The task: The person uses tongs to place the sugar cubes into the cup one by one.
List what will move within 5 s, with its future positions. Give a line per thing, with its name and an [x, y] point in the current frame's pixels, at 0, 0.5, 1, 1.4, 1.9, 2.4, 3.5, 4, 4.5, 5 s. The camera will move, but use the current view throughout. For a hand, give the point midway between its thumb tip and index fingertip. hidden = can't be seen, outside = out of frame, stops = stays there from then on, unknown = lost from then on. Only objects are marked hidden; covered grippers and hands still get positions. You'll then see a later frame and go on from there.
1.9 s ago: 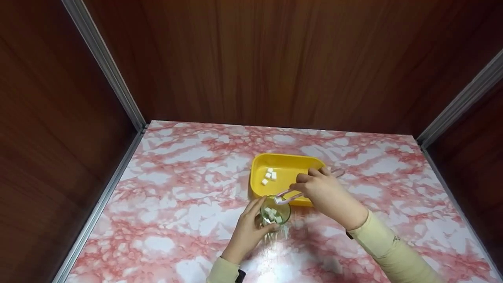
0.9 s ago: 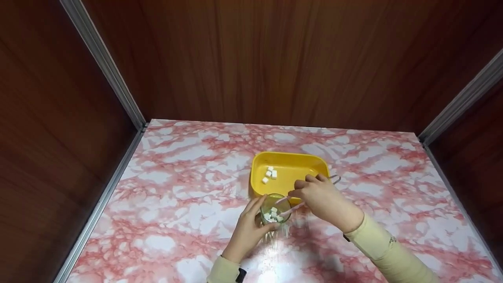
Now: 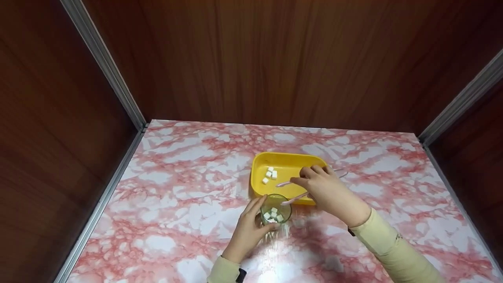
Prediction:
pink tongs: [312, 184] [311, 179] [311, 175] [310, 172] [308, 171] [306, 171] [290, 172] stops
right hand: [303, 187] [304, 182] [303, 178] [302, 174] [301, 172] [297, 172] [282, 174] stops

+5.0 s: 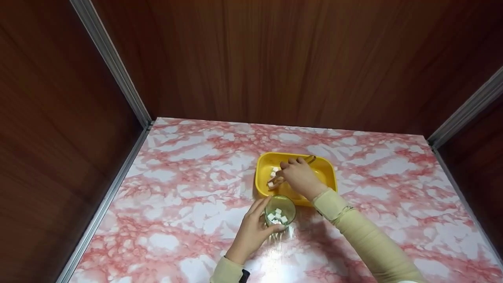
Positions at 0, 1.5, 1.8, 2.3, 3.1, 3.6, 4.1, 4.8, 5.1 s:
pink tongs: [292, 171] [299, 172] [303, 173] [309, 173] [314, 172] [317, 172] [318, 172] [318, 179] [315, 185]
white sugar cube: [270, 184] [276, 184] [280, 185] [284, 184] [288, 183] [289, 183] [289, 183] [287, 192] [284, 199]
right hand: [287, 173] [290, 176] [294, 176] [302, 175] [307, 173] [308, 174] [309, 175] [310, 184] [306, 190]

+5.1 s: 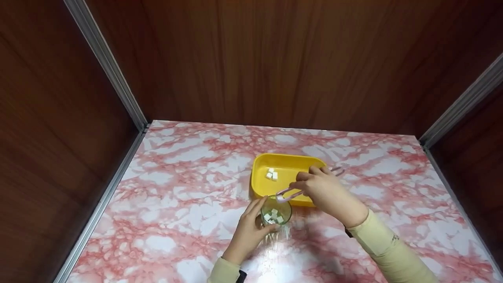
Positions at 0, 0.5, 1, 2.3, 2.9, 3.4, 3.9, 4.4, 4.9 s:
pink tongs: [310, 185] [306, 190] [306, 191] [310, 182] [310, 178] [308, 177] [308, 175] [306, 174] [303, 174]
white sugar cube: [280, 198] [278, 204] [269, 210] stops
right hand: [301, 189] [297, 194] [295, 197] [302, 185] [302, 180] [300, 179] [299, 176] [297, 174] [295, 175]

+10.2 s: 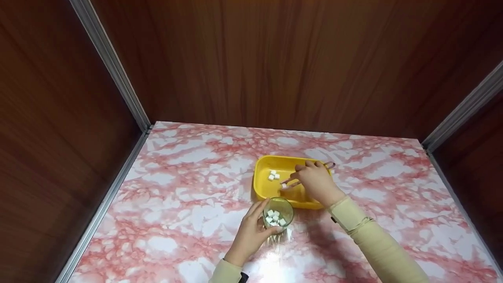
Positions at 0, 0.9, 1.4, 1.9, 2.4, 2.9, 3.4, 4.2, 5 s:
pink tongs: [307, 175] [318, 177] [321, 178] [320, 178] [321, 180] [314, 188] [309, 197] [308, 200] [311, 195]
white sugar cube: [284, 186] [293, 187] [295, 189] [293, 188] [291, 190] [284, 202] [280, 212] stops
right hand: [302, 176] [311, 177] [314, 178] [312, 178] [311, 182] [303, 192] [299, 202] [299, 206] [298, 201]

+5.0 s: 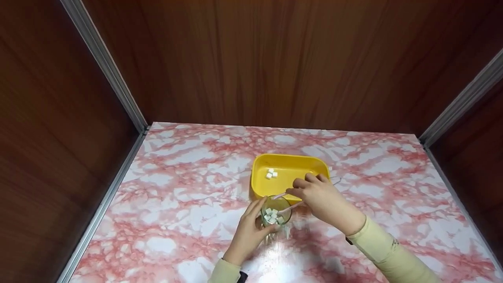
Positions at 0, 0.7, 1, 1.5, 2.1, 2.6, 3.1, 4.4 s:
pink tongs: [308, 193] [310, 179] [311, 175] [310, 173] [308, 172] [305, 170] stops
right hand: [295, 199] [302, 181] [304, 178] [301, 174] [298, 172] [297, 170] stops

